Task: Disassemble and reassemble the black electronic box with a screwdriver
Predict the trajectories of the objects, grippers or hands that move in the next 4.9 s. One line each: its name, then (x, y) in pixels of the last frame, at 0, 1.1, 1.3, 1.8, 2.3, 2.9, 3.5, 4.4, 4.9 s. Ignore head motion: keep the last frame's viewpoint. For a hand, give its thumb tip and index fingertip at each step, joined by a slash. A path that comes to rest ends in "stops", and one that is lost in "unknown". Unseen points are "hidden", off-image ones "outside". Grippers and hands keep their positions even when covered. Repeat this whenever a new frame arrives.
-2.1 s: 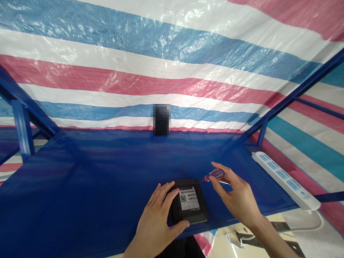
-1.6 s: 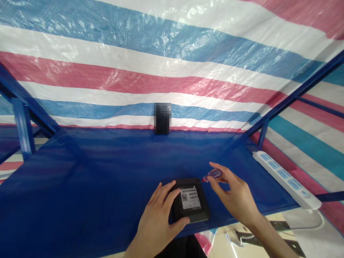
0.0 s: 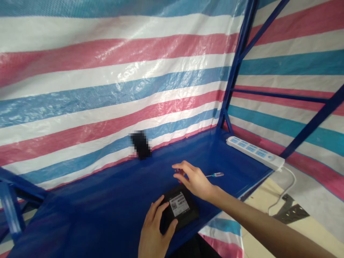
screwdriver with red and clear purple handle: (179, 174) hidden hidden hidden (198, 179) (197, 194) (187, 198) (172, 205) (169, 206)
left hand: (168, 216)/(168, 203) (168, 216)/(168, 204) (168, 217)/(167, 204) (175, 223)/(170, 203) (175, 224)/(170, 204) (175, 224)/(170, 203) (177, 224)/(171, 203) (178, 226)/(171, 203) (180, 227)/(172, 203)
right hand: (175, 176)/(171, 169) (179, 177)/(171, 171) (177, 182)/(173, 176) (186, 179)/(180, 171) (200, 180)/(196, 168) (200, 197)/(188, 179) (192, 206)/(186, 201) (177, 205)/(171, 198) (174, 200)/(166, 195)

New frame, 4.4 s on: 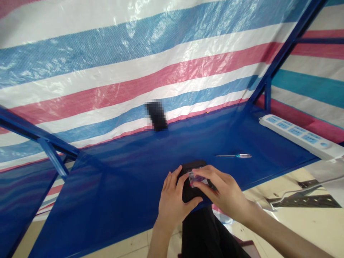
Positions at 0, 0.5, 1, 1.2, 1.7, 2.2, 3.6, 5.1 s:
screwdriver with red and clear purple handle: (194, 180) (191, 180) (190, 179) (189, 179) hidden hidden (225, 158) (228, 172)
left hand: (194, 194)/(188, 175) (195, 195)/(189, 175) (194, 195)/(188, 175) (194, 195)/(188, 175) (193, 192)/(186, 172) (191, 191)/(185, 171) (185, 189)/(184, 173) (193, 187)/(179, 164)
right hand: (199, 180)/(194, 173) (197, 176)/(187, 169) (196, 179)/(185, 170) (194, 179)/(184, 170) (188, 181)/(179, 178) (188, 180)/(179, 177) (236, 145)/(226, 143) (226, 152)/(218, 148)

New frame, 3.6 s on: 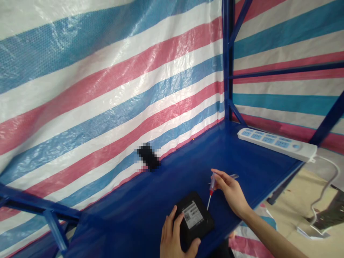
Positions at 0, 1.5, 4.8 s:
screwdriver with red and clear purple handle: (212, 188) (221, 203) (216, 204)
left hand: (188, 236)/(182, 215) (193, 231)/(175, 206) unknown
right hand: (214, 173)/(210, 171) (210, 182)/(206, 177) (208, 184)/(206, 181)

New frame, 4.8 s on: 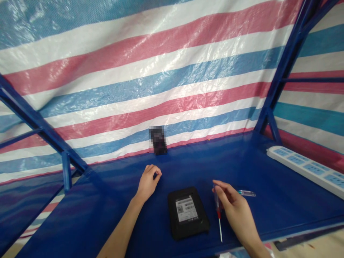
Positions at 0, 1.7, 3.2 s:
screwdriver with red and clear purple handle: (218, 211) (180, 155) (228, 218)
right hand: (216, 186)/(212, 183) (166, 151)/(169, 147) (219, 185)/(221, 186)

